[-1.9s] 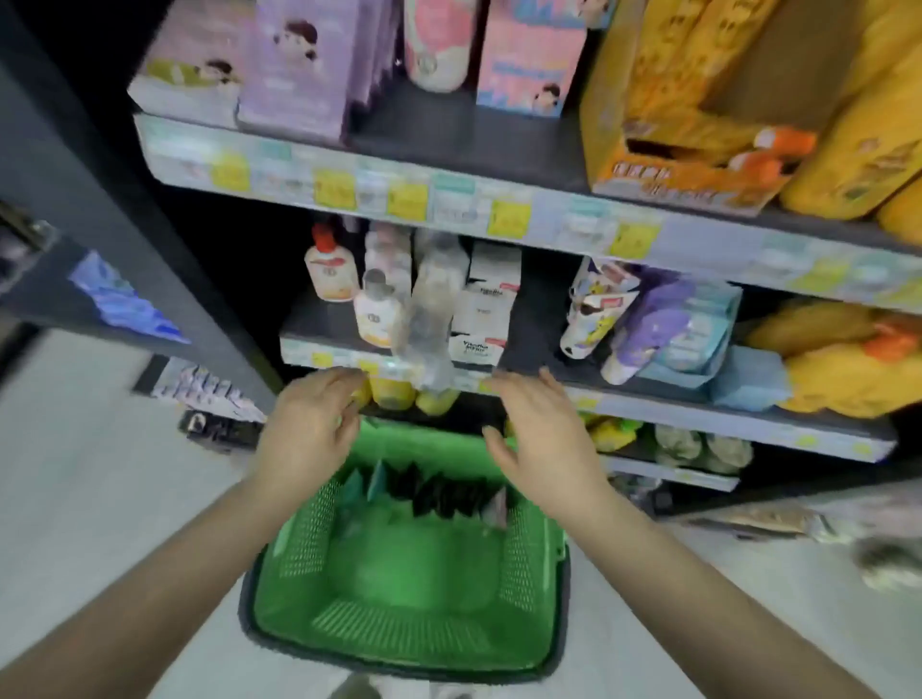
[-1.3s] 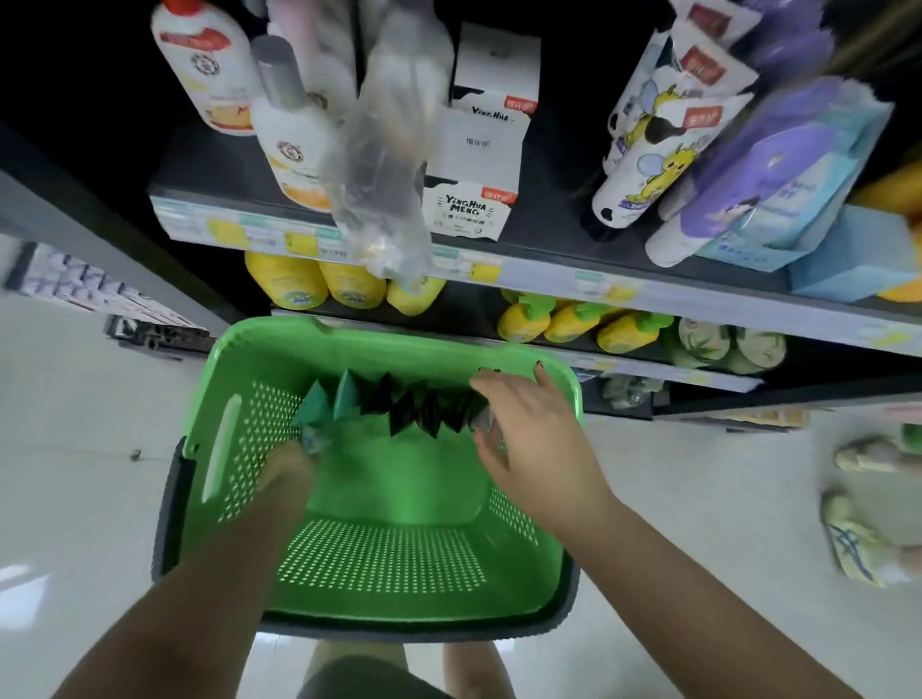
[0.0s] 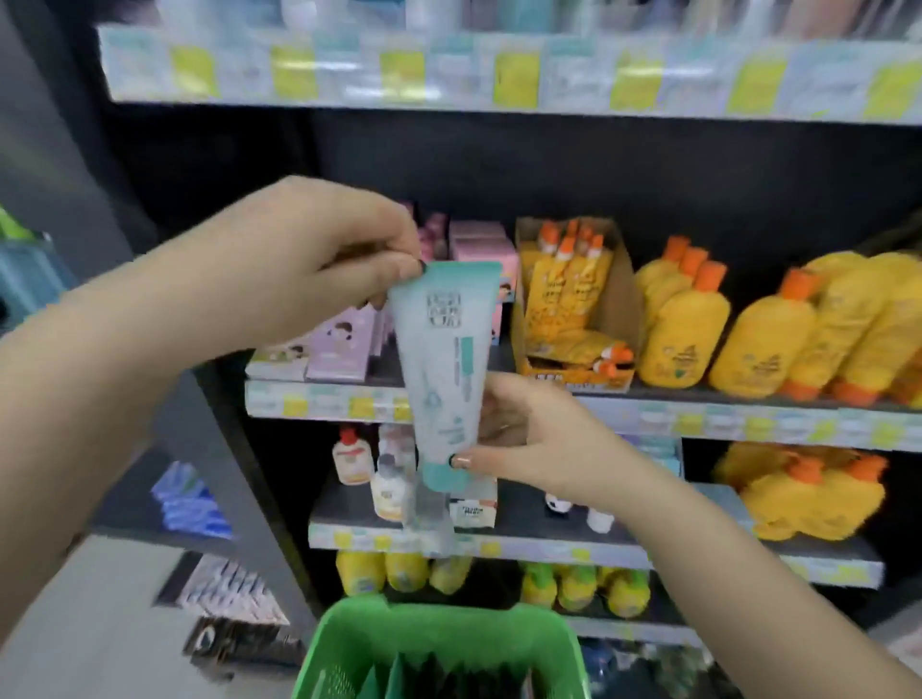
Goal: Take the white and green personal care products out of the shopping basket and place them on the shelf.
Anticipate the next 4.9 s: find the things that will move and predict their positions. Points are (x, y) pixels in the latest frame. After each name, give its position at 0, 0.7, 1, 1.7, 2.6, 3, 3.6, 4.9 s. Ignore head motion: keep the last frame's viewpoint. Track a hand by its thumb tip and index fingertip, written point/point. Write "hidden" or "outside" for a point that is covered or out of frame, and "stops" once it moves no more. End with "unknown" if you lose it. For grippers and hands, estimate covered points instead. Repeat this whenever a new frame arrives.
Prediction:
white tube with teal cap: (447, 372) outside outside outside stops
green tube with white cap: (372, 677) (372, 677) (372, 677) (372, 677) (372, 677) (372, 677) (378, 677) (674, 58)
left hand: (421, 259)/(419, 268) outside outside (511, 99)/outside (381, 692)/(382, 646) unknown
right hand: (449, 454)/(439, 402) outside outside (534, 142)/(561, 36) (481, 652)/(472, 599) (484, 679)/(473, 625) (486, 687)/(476, 635) (615, 208)/(620, 107)

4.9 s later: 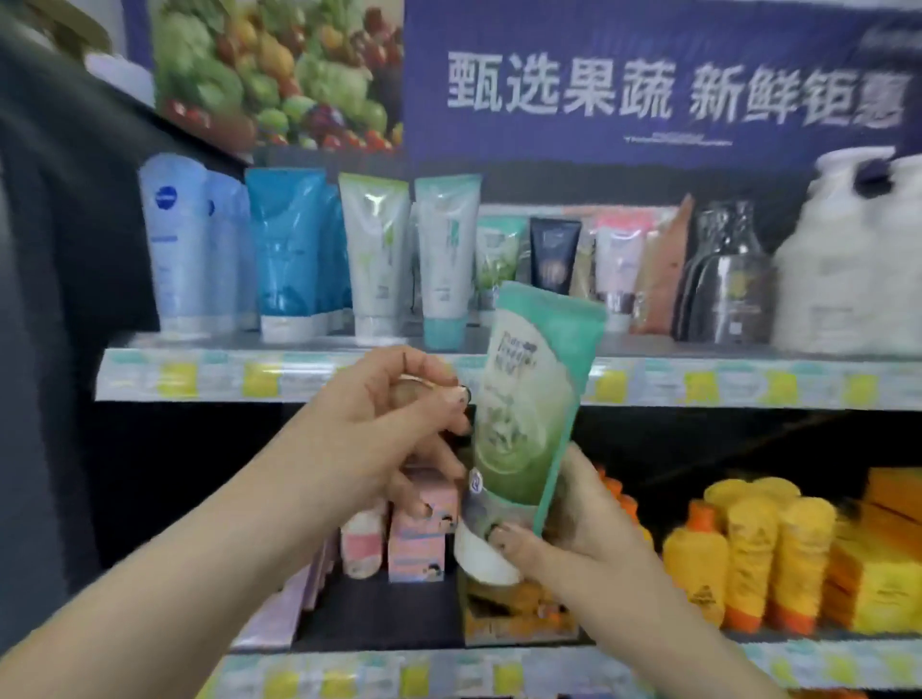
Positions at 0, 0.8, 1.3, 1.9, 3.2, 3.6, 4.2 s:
green tube with white cap: (521, 429) (544, 235) (533, 251) (522, 252) hidden hidden hidden
left hand: (463, 390)/(461, 391) (551, 278)/(547, 273) (529, 287)/(517, 292) (531, 301)/(526, 319) outside outside outside
right hand: (485, 559)/(493, 454) (548, 283)/(548, 269) (525, 296)/(517, 288) (525, 304)/(533, 290) outside outside outside

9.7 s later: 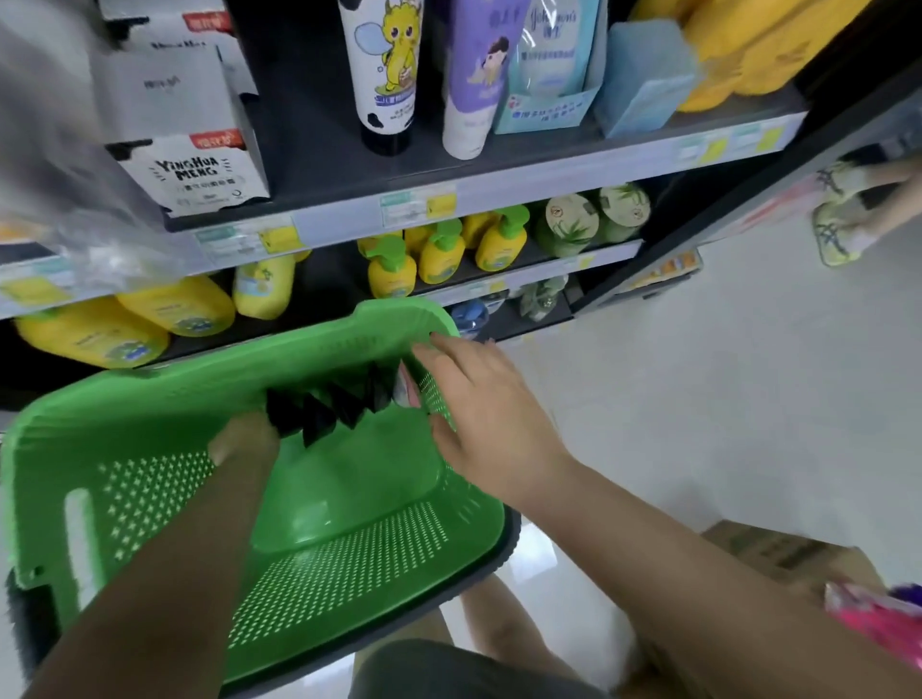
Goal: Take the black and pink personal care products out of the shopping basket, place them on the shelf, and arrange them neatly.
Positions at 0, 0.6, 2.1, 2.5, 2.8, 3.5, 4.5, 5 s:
dark navy tube with white cap: (284, 412) (143, 451) hidden hidden hidden hidden hidden hidden
left hand: (257, 434)/(256, 441) (105, 414)/(145, 438) unknown
right hand: (445, 420)/(423, 349) (378, 428)/(362, 289) unknown

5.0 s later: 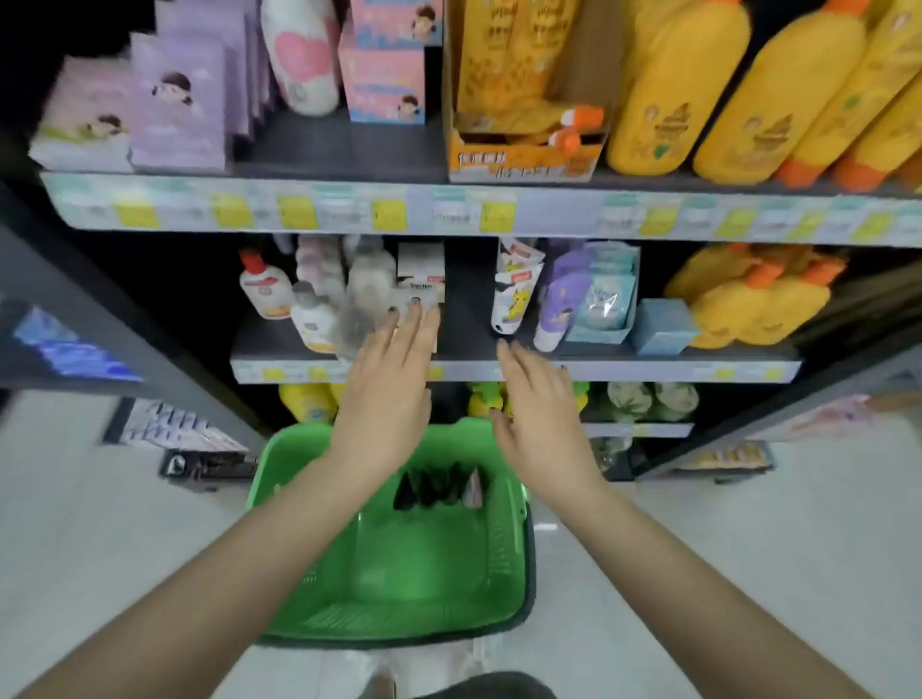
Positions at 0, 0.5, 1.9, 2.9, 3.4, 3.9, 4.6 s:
dark navy tube with white cap: (405, 493) (405, 493) (466, 413) hidden hidden hidden hidden
left hand: (416, 392)/(425, 304) (387, 506)/(377, 479) (444, 409)/(421, 436) unknown
right hand: (495, 415)/(502, 348) (494, 494)/(493, 448) (465, 477)/(501, 371) unknown

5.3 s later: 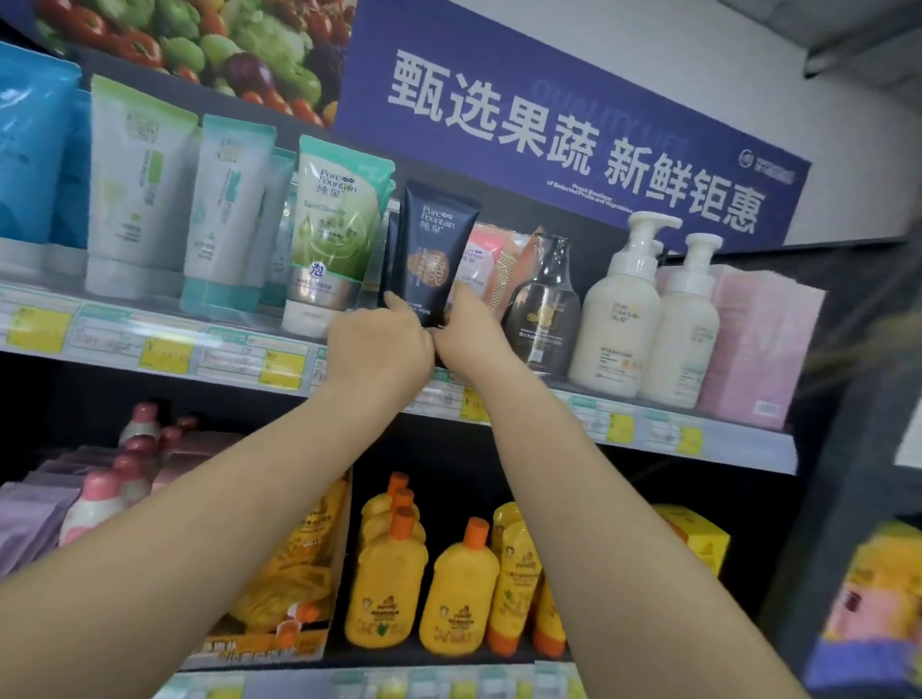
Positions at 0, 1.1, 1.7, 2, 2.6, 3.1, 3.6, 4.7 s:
dark navy tube with white cap: (431, 259) hidden hidden hidden hidden hidden hidden (407, 205)
dark navy tube with white cap: outside outside outside outside outside outside outside (479, 199)
left hand: (410, 316)/(387, 283) outside outside outside outside outside outside (457, 310)/(435, 198)
right hand: (417, 328)/(435, 296) outside outside outside outside outside outside (434, 259)/(460, 248)

